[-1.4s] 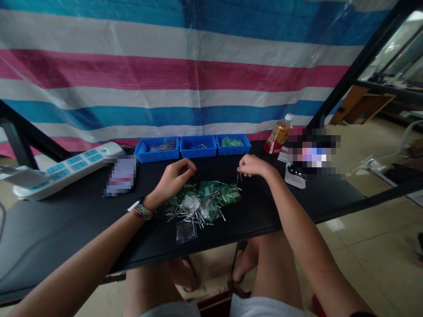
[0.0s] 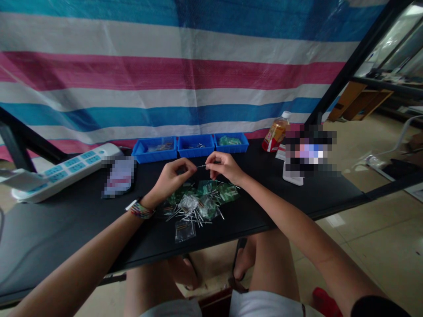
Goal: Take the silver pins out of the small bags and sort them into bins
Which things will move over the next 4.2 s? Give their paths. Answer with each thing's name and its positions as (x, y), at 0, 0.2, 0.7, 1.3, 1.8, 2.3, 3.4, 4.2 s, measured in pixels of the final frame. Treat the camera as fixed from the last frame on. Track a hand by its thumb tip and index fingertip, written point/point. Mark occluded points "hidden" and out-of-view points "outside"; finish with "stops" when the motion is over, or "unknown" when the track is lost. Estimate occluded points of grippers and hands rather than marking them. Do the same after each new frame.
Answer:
silver pin: hidden hidden (245, 187) (243, 190) (210, 165) (198, 171) (199, 166) hidden
left hand: (198, 169)/(195, 172) (199, 170)/(196, 172) (190, 168)/(192, 170) (194, 172)/(196, 174) (179, 160)/(180, 160) (192, 165)/(193, 170) (197, 170)/(192, 171) (190, 168)/(191, 168)
right hand: (204, 167)/(208, 164) (204, 168)/(210, 165) (218, 149)/(216, 148) (242, 191)/(245, 188) (218, 167)/(218, 166) (199, 171)/(204, 169) (202, 168)/(206, 165) (220, 183)/(218, 180)

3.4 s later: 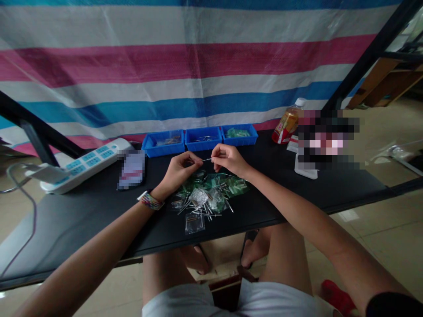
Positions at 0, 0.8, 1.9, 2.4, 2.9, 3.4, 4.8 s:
small green plastic bag: (213, 180) (213, 180) (213, 180) (213, 180) (213, 180) (213, 180) (203, 160)
right hand: (209, 161)/(214, 158) (228, 176)/(226, 173) (205, 164)/(212, 160) (208, 162)/(213, 160) (209, 164)/(212, 161) (208, 163)/(213, 160) (208, 163)/(210, 155)

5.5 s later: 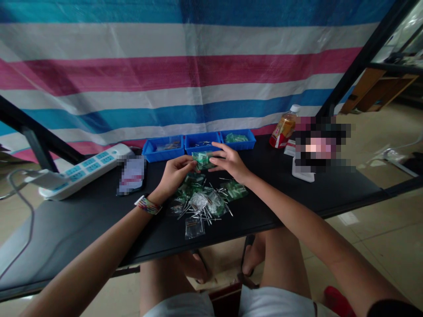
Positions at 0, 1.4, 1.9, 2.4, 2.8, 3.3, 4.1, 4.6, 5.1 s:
small green plastic bag: (202, 160) (202, 167) (201, 161) (204, 163) (212, 152) (233, 138) stops
silver pin: hidden hidden hidden hidden hidden (210, 175) (207, 173) (204, 167) (205, 165)
left hand: (199, 163)/(197, 166) (200, 166)/(201, 164) (199, 162)/(191, 175) (199, 163)/(199, 165) (201, 164)/(201, 161) (205, 175)/(208, 173) (206, 177)/(208, 177) (202, 168)/(202, 174) (203, 167)/(199, 168)
right hand: (209, 161)/(207, 152) (205, 170)/(201, 171) (203, 165)/(208, 163) (211, 159)/(205, 151) (216, 149)/(217, 149) (231, 145)/(231, 138) (212, 172)/(207, 174) (207, 169)/(208, 169) (206, 165)/(211, 162)

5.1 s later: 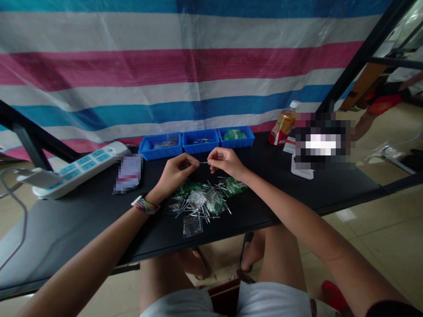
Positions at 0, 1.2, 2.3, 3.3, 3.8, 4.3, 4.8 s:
small green plastic bag: (187, 188) (187, 188) (188, 187) (197, 157) (199, 163) (202, 164) (232, 135)
left hand: (201, 165)/(197, 166) (201, 166)/(197, 167) (188, 157)/(189, 157) (199, 163)/(194, 174) (196, 158)/(195, 164) (200, 163)/(195, 164) (194, 161)/(194, 161)
right hand: (205, 163)/(210, 160) (207, 164)/(212, 161) (194, 191)/(186, 190) (200, 163)/(205, 162) (208, 160)/(197, 163) (201, 164)/(203, 161) (235, 142)/(237, 133)

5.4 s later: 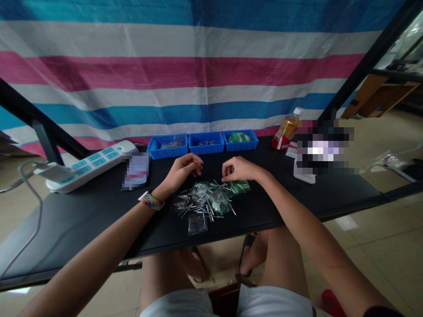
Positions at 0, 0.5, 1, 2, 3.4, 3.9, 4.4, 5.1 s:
silver pin: (221, 181) (218, 169) (211, 163) (210, 164) (205, 161) (205, 161) (212, 166) (212, 162)
right hand: (223, 181)/(225, 179) (217, 166)/(219, 164) (213, 164)/(215, 162) (211, 166)/(215, 164) (224, 156)/(222, 155) (217, 166)/(214, 166) (210, 166)/(214, 164) (212, 162)/(217, 161)

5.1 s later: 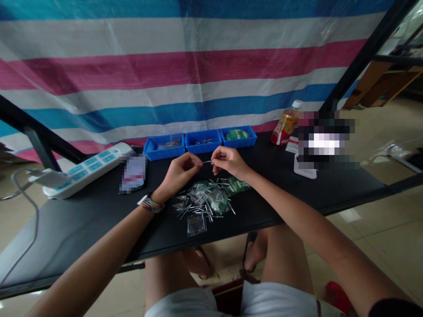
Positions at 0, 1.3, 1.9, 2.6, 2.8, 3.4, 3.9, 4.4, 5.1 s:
silver pin: hidden (230, 164) (208, 170) (208, 164) (208, 153) hidden hidden hidden hidden
silver pin: hidden hidden hidden hidden hidden hidden (234, 158) (204, 164) (204, 162)
left hand: (205, 165)/(200, 164) (200, 165)/(201, 163) (205, 167)/(203, 175) (208, 168)/(200, 167) (204, 165)/(197, 163) (204, 171)/(202, 172) (204, 170)/(202, 172) (202, 164)/(201, 170) (202, 165)/(199, 168)
right hand: (210, 161)/(214, 159) (235, 168)/(235, 167) (211, 172)/(215, 170) (209, 165)/(215, 162) (210, 153)/(216, 152) (245, 178)/(242, 174) (239, 163)/(237, 162) (206, 165)/(210, 164) (209, 164)/(210, 162)

